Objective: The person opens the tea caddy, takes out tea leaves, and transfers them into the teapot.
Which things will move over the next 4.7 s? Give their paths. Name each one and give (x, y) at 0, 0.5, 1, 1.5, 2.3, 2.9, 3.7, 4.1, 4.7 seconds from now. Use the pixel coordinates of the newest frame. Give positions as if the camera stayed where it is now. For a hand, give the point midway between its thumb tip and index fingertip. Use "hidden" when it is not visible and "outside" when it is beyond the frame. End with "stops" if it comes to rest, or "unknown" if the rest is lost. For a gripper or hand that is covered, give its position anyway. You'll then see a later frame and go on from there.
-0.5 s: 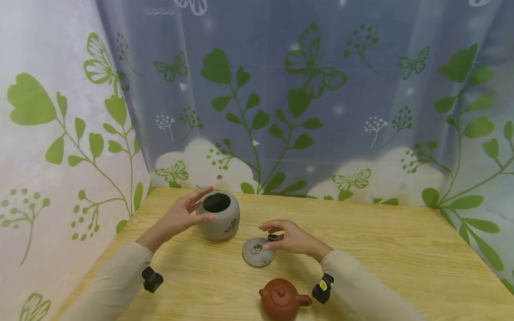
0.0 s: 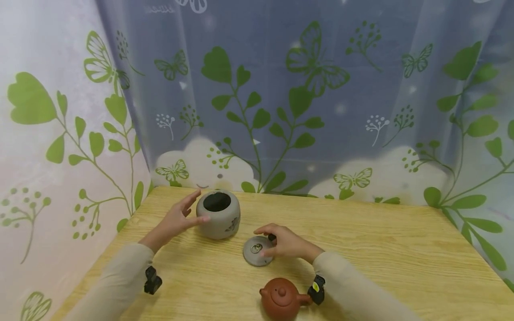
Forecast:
gray tea caddy lid with ring pull: (258, 251) (258, 251) (256, 255) (256, 256) (254, 241) (244, 216) (218, 200) stops
right hand: (257, 239) (255, 245) (255, 248) (254, 249) (253, 236) (245, 213) (221, 198) stops

